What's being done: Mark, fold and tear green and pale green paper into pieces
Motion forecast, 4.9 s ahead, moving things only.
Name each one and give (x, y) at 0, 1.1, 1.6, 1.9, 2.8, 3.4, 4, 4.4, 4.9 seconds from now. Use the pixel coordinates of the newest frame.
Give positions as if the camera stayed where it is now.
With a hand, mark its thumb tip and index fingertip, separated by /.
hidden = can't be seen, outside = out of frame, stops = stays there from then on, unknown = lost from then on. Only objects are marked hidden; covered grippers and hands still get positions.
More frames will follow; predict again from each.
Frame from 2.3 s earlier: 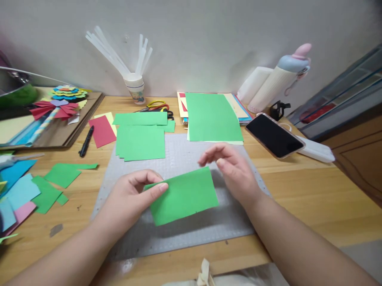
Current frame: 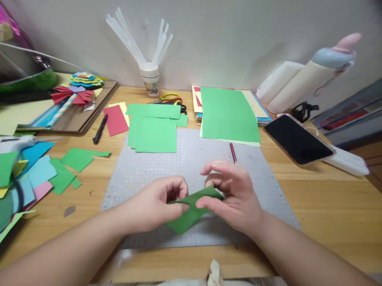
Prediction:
small green paper sheet: (191, 211) (188, 197) (192, 188) (193, 192) (187, 217) (189, 223) (189, 201) (188, 223) (206, 196)
left hand: (189, 209)/(181, 202) (186, 184)/(175, 186) (184, 173)/(176, 173) (184, 173)/(179, 173) (190, 200)/(184, 206) (191, 204)/(185, 211) (185, 182)/(175, 187) (190, 201)/(185, 207) (181, 179)/(173, 188)
right hand: (198, 202)/(210, 168) (196, 190)/(189, 168) (203, 174)/(198, 170) (201, 175)/(194, 170) (200, 194)/(194, 195) (200, 207)/(201, 213) (210, 169)/(211, 175) (188, 203)/(199, 202) (215, 166)/(222, 170)

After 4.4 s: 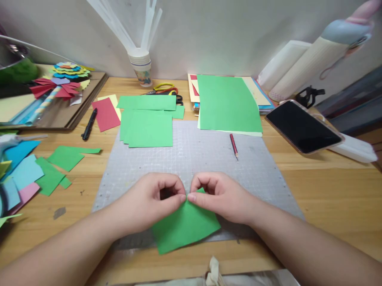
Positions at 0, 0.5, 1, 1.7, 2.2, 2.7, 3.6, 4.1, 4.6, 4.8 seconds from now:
small green paper sheet: (185, 222) (204, 192) (200, 188) (190, 197) (195, 224) (196, 230) (190, 195) (195, 186) stops
left hand: (187, 198)/(182, 205) (176, 176)/(168, 186) (168, 168)/(166, 165) (184, 177)/(179, 174) (191, 182)/(184, 193) (195, 187)/(185, 201) (175, 161)/(173, 163) (176, 174)/(185, 159) stops
right hand: (184, 201)/(196, 199) (213, 159)/(221, 164) (210, 159)/(219, 163) (197, 175)/(193, 180) (187, 193)/(195, 198) (187, 197)/(202, 205) (195, 170)/(201, 174) (204, 160)/(202, 155) (208, 163)/(203, 160) (206, 162)/(207, 156)

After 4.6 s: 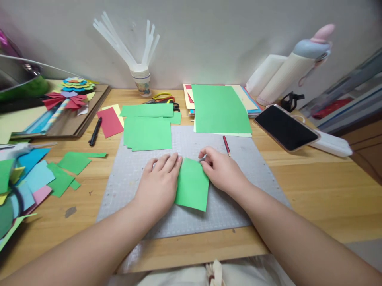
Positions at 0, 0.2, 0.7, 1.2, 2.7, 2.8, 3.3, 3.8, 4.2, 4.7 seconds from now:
small green paper sheet: (193, 184) (193, 184) (197, 174) (198, 171) (196, 173) (196, 172) (191, 167) (195, 170) (197, 166) (205, 166)
left hand: (175, 174)/(182, 159) (175, 172)/(182, 158) (178, 176)/(181, 159) (190, 186)/(186, 163) (190, 216)/(180, 176) (189, 216)/(179, 175) (189, 217)/(180, 177) (190, 217)/(178, 176) (194, 217)/(182, 177) (195, 220)/(183, 176)
right hand: (204, 163)/(200, 159) (203, 161)/(203, 156) (207, 172)/(205, 157) (209, 169)/(206, 157) (215, 170)/(219, 158) (227, 156)/(228, 148) (211, 159)/(216, 150) (203, 176)/(214, 147) (205, 170)/(211, 144) (216, 175)/(213, 151)

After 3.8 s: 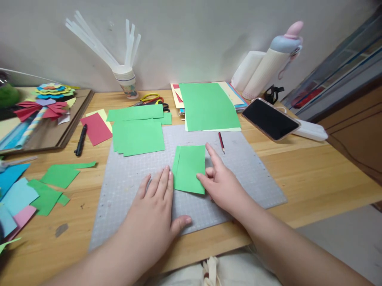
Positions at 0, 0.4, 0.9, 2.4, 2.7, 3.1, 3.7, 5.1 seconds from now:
small green paper sheet: (191, 169) (192, 164) (200, 164) (180, 156) (181, 150) (180, 164) (182, 171) (182, 165)
narrow green paper strip: (175, 162) (175, 159) (176, 160) (83, 172) stops
left hand: (190, 216)/(174, 177) (194, 215)/(178, 177) (195, 218)/(179, 176) (95, 146)/(78, 144) (168, 153)/(165, 154) (173, 178)/(180, 179) (177, 174)/(177, 173) (185, 185)/(197, 178)
right hand: (199, 174)/(207, 144) (200, 168)/(203, 141) (211, 171)/(206, 149) (197, 160)/(195, 129) (199, 161)/(199, 127) (198, 177)/(195, 178) (197, 167)/(189, 168) (197, 153)/(185, 150)

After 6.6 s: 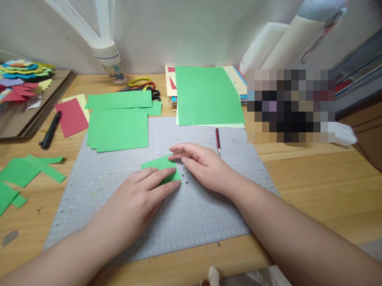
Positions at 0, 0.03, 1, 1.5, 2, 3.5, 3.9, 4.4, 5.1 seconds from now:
small green paper sheet: (162, 169) (162, 169) (162, 169) (162, 169) (162, 169) (163, 175) (158, 176) (163, 216) (160, 226)
left hand: (164, 194)/(180, 185) (164, 194)/(180, 185) (164, 193)/(180, 184) (164, 194)/(180, 186) (165, 195)/(181, 185) (155, 191)/(160, 186) (156, 191)/(162, 177) (160, 203)/(149, 215) (154, 207)/(151, 225)
right hand: (183, 158)/(168, 151) (183, 158)/(168, 151) (184, 161)/(168, 152) (178, 163)/(165, 154) (173, 165)/(164, 157) (176, 193)/(160, 177) (178, 174)/(160, 172) (168, 195)/(167, 198) (186, 203)/(184, 210)

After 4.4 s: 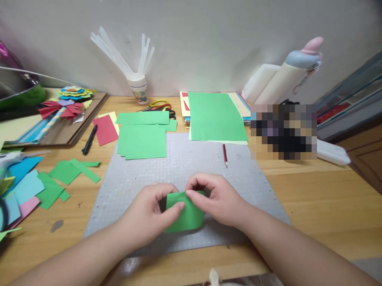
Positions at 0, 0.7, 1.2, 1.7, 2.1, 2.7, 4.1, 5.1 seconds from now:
small green paper sheet: (185, 211) (184, 218) (183, 209) (187, 225) (201, 196) (180, 174) (185, 203) (188, 206)
left hand: (182, 201)/(173, 211) (180, 203)/(177, 216) (175, 192)/(171, 205) (172, 211)/(169, 217) (172, 198)/(167, 204) (177, 187)/(175, 179) (172, 201)/(178, 198) (173, 215)/(185, 213)
right hand: (189, 194)/(188, 197) (203, 202)/(202, 207) (191, 190)/(195, 193) (186, 204)/(192, 213) (206, 171)/(211, 181) (186, 179)/(188, 168) (196, 201)/(182, 199) (201, 207)/(181, 205)

